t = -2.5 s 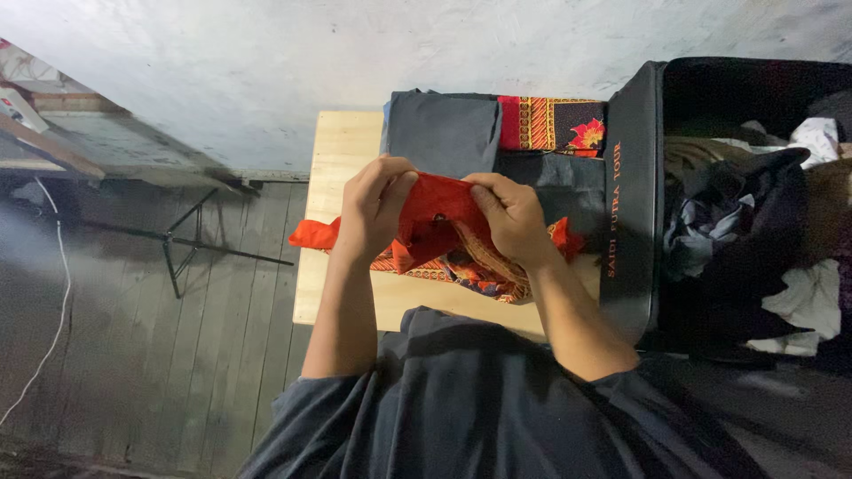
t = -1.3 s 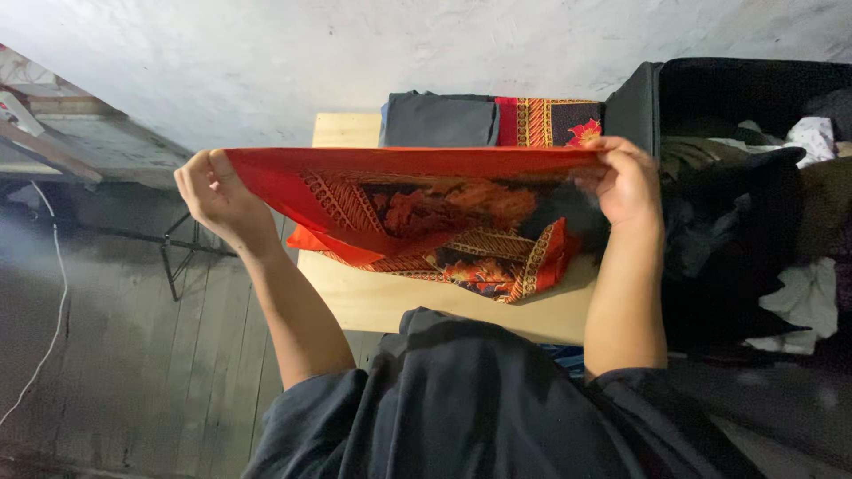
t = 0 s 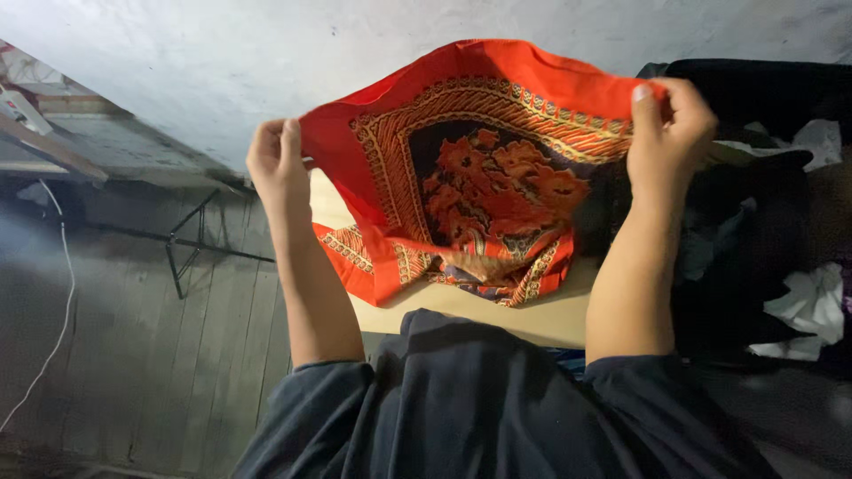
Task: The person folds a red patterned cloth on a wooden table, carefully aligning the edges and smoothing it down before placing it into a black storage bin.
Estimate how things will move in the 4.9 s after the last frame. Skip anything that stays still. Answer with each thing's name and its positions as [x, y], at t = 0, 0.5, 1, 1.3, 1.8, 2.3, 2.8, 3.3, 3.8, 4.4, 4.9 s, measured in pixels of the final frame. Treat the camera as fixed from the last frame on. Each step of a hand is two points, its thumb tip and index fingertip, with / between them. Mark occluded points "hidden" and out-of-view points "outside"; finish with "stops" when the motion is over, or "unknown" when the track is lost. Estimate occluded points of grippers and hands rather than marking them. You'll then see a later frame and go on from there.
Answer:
red floral patterned cloth: [466, 180] [468, 221] [464, 211] [464, 246] [473, 170] [471, 184] [463, 181] [464, 181] [465, 186] [467, 181] [466, 176]
left hand: [291, 121]/[301, 127] [442, 165]/[446, 169] [315, 176]/[316, 192] [315, 168]/[316, 169] [322, 63]/[321, 68] [388, 178]/[387, 170] [377, 256]/[356, 251] [380, 237]/[376, 238] [388, 246]/[389, 246] [456, 278]/[459, 246] [418, 266]/[412, 246]
right hand: [643, 93]/[646, 87] [491, 157]/[497, 151] [656, 199]/[648, 178] [643, 160]/[635, 156] [586, 44]/[586, 34] [534, 200]/[531, 194] [524, 258]/[524, 251] [521, 221]/[533, 224] [520, 255]/[519, 246] [460, 251]/[454, 229] [461, 209]/[464, 210]

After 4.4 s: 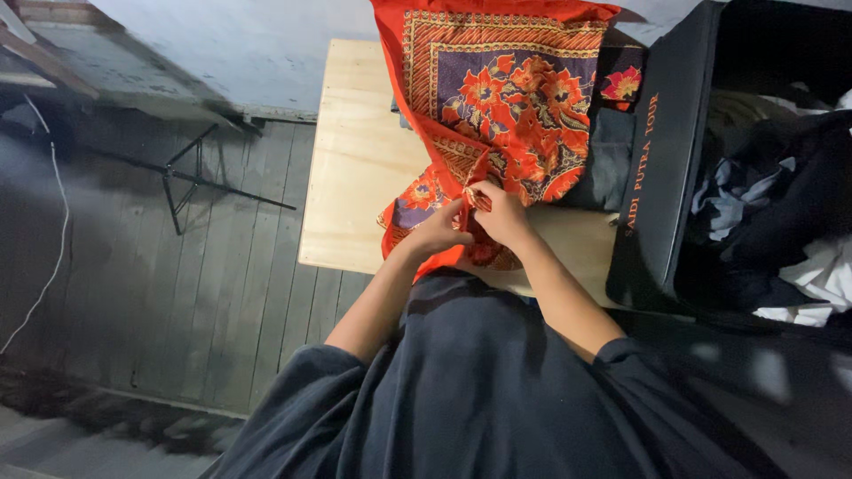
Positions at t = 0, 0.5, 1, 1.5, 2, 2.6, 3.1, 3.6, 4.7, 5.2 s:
left hand: [472, 237]/[476, 204] [431, 223]/[426, 201] [389, 221]/[387, 218] [358, 195]/[341, 180] [417, 200]/[409, 187] [454, 191]/[455, 200] [443, 166]/[451, 183] [418, 159]/[428, 176] [471, 189]/[464, 183] [464, 187]/[456, 179]
right hand: [477, 209]/[473, 185] [482, 164]/[485, 165] [532, 133]/[540, 135] [537, 134]/[550, 127] [507, 167]/[532, 129] [476, 235]/[479, 212] [500, 212]/[487, 207] [554, 195]/[548, 174] [497, 199]/[494, 189] [492, 201]/[493, 185]

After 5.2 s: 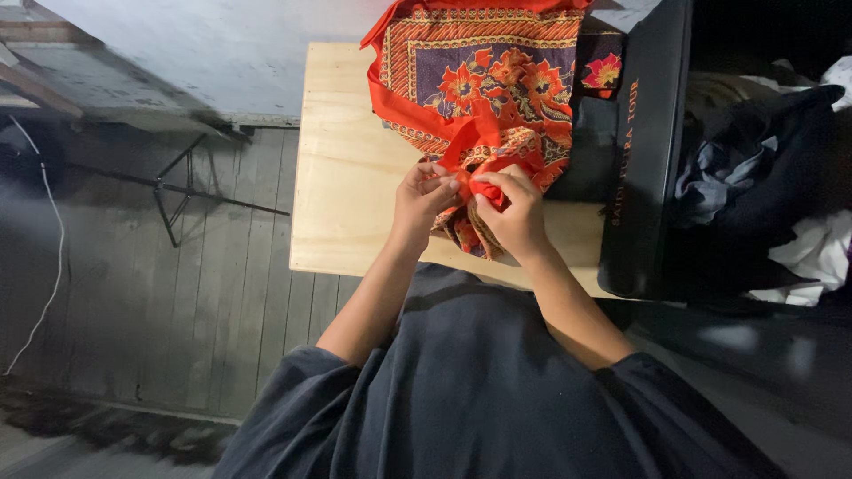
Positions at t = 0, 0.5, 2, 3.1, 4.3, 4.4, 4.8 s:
red floral patterned cloth: [482, 117] [482, 116] [473, 118] [457, 161] [473, 158] [489, 168] [485, 138]
left hand: [452, 181]/[443, 173] [452, 183]/[456, 175] [396, 292]/[415, 282] [369, 240]/[366, 236] [351, 230]/[348, 224] [325, 219]/[327, 215] [206, 207]/[195, 199]
right hand: [480, 193]/[479, 176] [481, 199]/[470, 190] [491, 164]/[476, 136] [382, 50]/[377, 41] outside outside outside/[849, 51]

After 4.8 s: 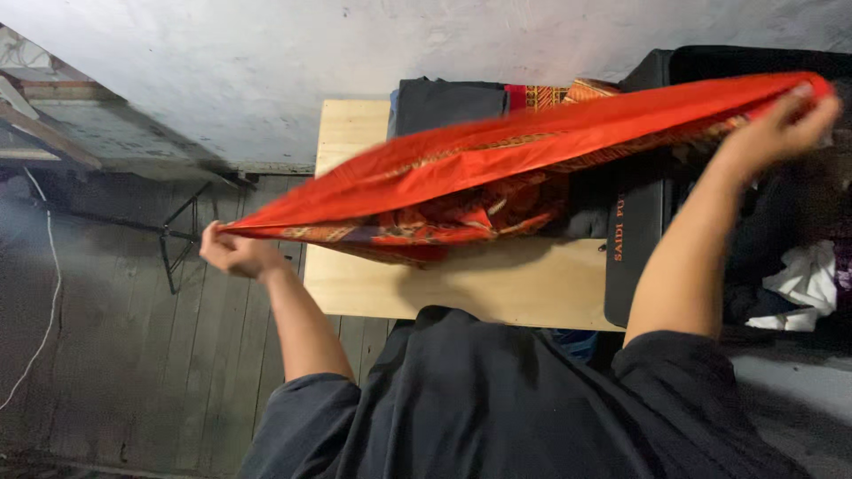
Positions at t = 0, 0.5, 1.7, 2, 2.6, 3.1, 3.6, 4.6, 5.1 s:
red floral patterned cloth: [486, 166] [535, 225] [503, 237] [507, 244] [511, 245] [509, 250] [508, 251] [478, 206] [415, 178]
left hand: [226, 232]/[216, 225] [119, 264]/[115, 258] [509, 182]/[512, 174] [520, 186]/[520, 180] [520, 199]/[523, 180] [525, 209]/[524, 201] [528, 219]/[531, 209] [474, 133]/[473, 127] [305, 55]/[304, 49]
right hand: [806, 90]/[801, 90] outside [572, 179]/[565, 172] [545, 197]/[545, 193] [557, 195]/[560, 186] [543, 214]/[546, 185] [534, 218]/[536, 183] [474, 238]/[478, 205] [481, 268]/[478, 244]

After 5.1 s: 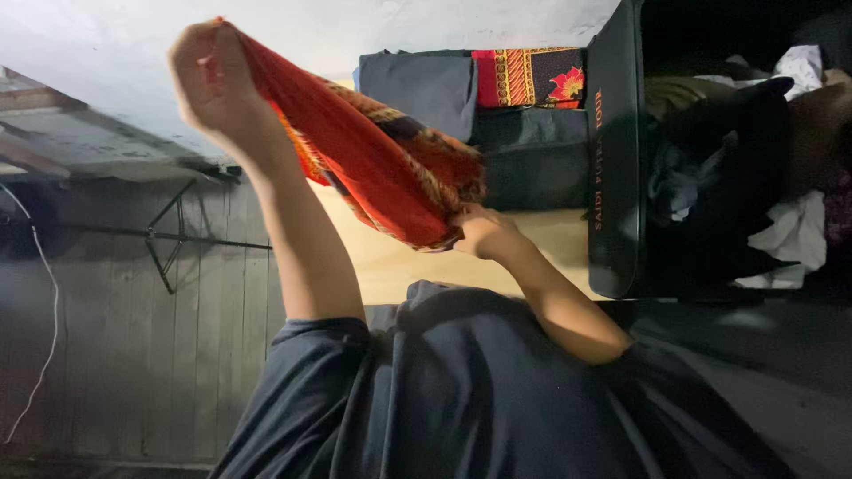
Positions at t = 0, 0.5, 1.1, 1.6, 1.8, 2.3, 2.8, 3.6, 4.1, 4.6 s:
red floral patterned cloth: [373, 160] [364, 166] [415, 185] [400, 180] [394, 180] [386, 172] [369, 178] [382, 178] [385, 177] [379, 167]
left hand: [226, 38]/[226, 31] [144, 89]/[135, 85] [402, 136]/[393, 128] [301, 111]/[288, 106] [303, 116]/[292, 113] [299, 100]/[290, 96] [189, 103]/[189, 104] [141, 118]/[142, 118] [141, 108]/[147, 110] [129, 117]/[131, 115]
right hand: [457, 246]/[454, 223] [517, 195]/[523, 189] [429, 227]/[425, 189] [461, 243]/[461, 206] [457, 219]/[459, 189] [430, 249]/[432, 239] [491, 224]/[486, 211] [559, 194]/[558, 196] [561, 179]/[562, 154] [569, 140]/[589, 132]

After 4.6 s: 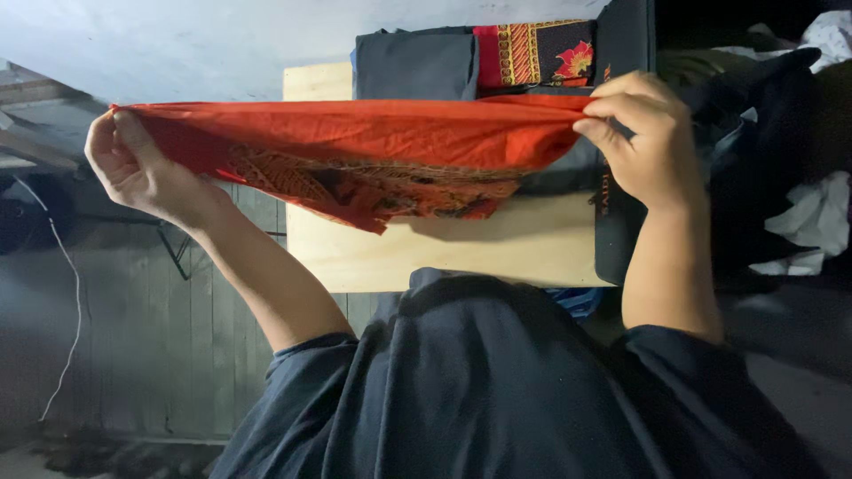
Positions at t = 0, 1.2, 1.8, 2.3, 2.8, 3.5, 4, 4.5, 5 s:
red floral patterned cloth: [373, 160] [365, 165] [420, 102] [419, 76] [451, 145] [441, 134] stops
left hand: [118, 120]/[120, 117] [120, 109]/[121, 116] [130, 21]/[131, 23] [190, 129]/[182, 123] [354, 240]/[358, 236] [496, 189]/[498, 182] [498, 196]/[500, 175] [519, 194]/[516, 186] [499, 198]/[502, 178]
right hand: [570, 123]/[591, 114] [541, 139]/[519, 137] unknown

